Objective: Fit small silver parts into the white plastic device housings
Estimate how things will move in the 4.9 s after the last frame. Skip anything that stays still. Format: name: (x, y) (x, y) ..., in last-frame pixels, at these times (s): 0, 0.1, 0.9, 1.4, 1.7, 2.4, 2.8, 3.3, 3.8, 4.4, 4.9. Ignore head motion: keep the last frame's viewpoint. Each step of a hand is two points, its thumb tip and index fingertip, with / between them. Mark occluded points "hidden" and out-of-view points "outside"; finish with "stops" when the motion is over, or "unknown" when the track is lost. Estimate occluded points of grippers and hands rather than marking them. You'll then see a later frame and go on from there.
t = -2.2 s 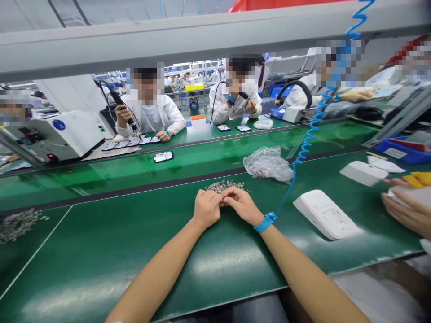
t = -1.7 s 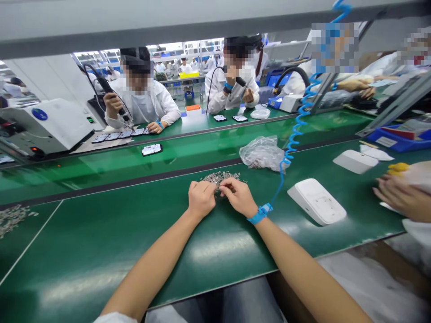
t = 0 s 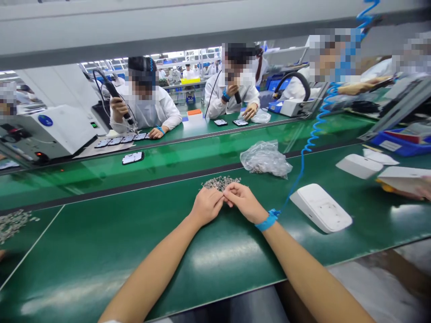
white plastic device housing: (321, 207) (321, 207) (321, 207) (321, 207) (321, 207) (313, 208) (299, 207) (246, 230) (215, 233) (211, 236) (209, 236)
left hand: (224, 198)/(224, 200) (223, 199)/(225, 200) (222, 197)/(222, 203) (220, 194)/(221, 198) (202, 182)/(204, 180) (191, 181)/(191, 176) (211, 189)/(213, 188) (276, 298)/(265, 263) (224, 265)/(217, 248) stops
right hand: (222, 191)/(226, 194) (223, 192)/(225, 191) (222, 190)/(223, 196) (231, 189)/(228, 187) (238, 185)/(235, 186) (324, 198)/(329, 200) (313, 215)/(314, 214) (275, 232)/(272, 226) (225, 220)/(219, 223) (210, 223)/(212, 228) (217, 227)/(212, 229)

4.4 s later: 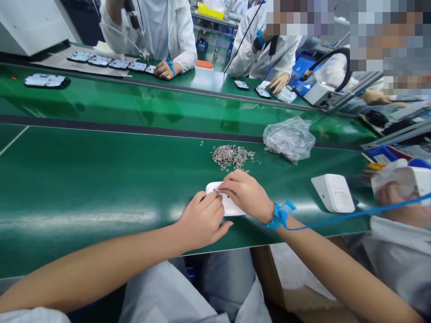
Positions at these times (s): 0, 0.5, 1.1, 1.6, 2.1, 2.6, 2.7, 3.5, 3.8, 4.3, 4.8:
white plastic device housing: (227, 198) (226, 198) (228, 197) (227, 198) (227, 198) (202, 202) (155, 194) (91, 178) stops
white plastic device housing: (334, 193) (334, 193) (334, 193) (334, 193) (334, 193) (334, 193) (331, 188) (269, 209) (261, 206) (257, 209) (265, 208)
left hand: (230, 224)/(225, 209) (230, 223)/(223, 210) (230, 223)/(223, 212) (231, 228)/(222, 210) (232, 227)/(223, 210) (194, 227)/(193, 217) (144, 218)/(147, 210) (199, 138)/(201, 142) (199, 142)/(207, 142) (220, 156)/(222, 158) (257, 200)/(265, 194)
right hand: (221, 186)/(220, 191) (228, 191)/(223, 192) (229, 199)/(219, 197) (229, 188)/(225, 182) (224, 189)/(223, 177) (283, 182)/(289, 172) (314, 189)/(325, 185) (238, 204)/(241, 192) (235, 198)/(236, 185) (261, 183)/(255, 180) (265, 191)/(261, 190)

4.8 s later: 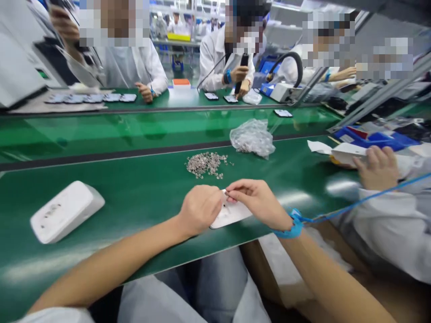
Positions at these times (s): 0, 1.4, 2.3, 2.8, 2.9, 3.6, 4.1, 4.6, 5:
white plastic device housing: (229, 210) (222, 210) (225, 208) (222, 211) (223, 210) (120, 237) (102, 229) stops
white plastic device housing: (352, 154) (352, 154) (352, 154) (352, 154) (352, 154) (286, 189) (226, 212) (232, 200) (227, 203)
left hand: (220, 204)/(225, 197) (229, 237)/(226, 222) (231, 243)/(226, 227) (234, 245)/(227, 227) (238, 251)/(229, 225) (112, 268)/(119, 251) (221, 262)/(217, 235) (233, 238)/(226, 217) (222, 220)/(213, 217)
right hand: (228, 194)/(226, 194) (223, 200)/(222, 205) (227, 211)/(216, 207) (220, 203)/(212, 193) (218, 203)/(213, 192) (265, 199)/(278, 197) (236, 173)/(233, 172) (238, 165)/(234, 167) (221, 192)/(220, 197)

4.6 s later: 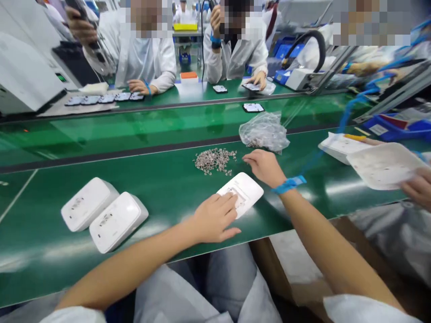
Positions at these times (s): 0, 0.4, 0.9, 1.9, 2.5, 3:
white plastic device housing: (240, 195) (229, 198) stops
left hand: (240, 232)/(233, 212) (229, 214)/(220, 211) (228, 209)/(224, 207) (229, 211)/(226, 209) (231, 213)/(226, 209) (231, 216)/(222, 211)
right hand: (246, 159)/(242, 161) (228, 187)/(226, 191) (226, 189)/(227, 193) (232, 201)/(222, 198) (230, 202)/(223, 204) (227, 189)/(224, 189)

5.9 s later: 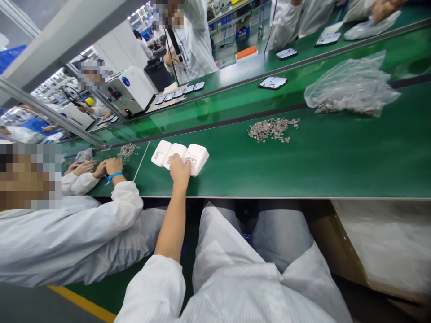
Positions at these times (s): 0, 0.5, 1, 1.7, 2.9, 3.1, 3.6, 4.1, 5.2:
white plastic device housing: (195, 159) (183, 155) (182, 159) stops
left hand: (187, 161)/(181, 157) (198, 152)/(196, 149) (236, 131)/(234, 131) (238, 132)/(237, 130) (253, 129)/(253, 122) (250, 127)/(253, 126) (248, 125)/(251, 124) (250, 125)/(252, 124) (253, 128)/(257, 128)

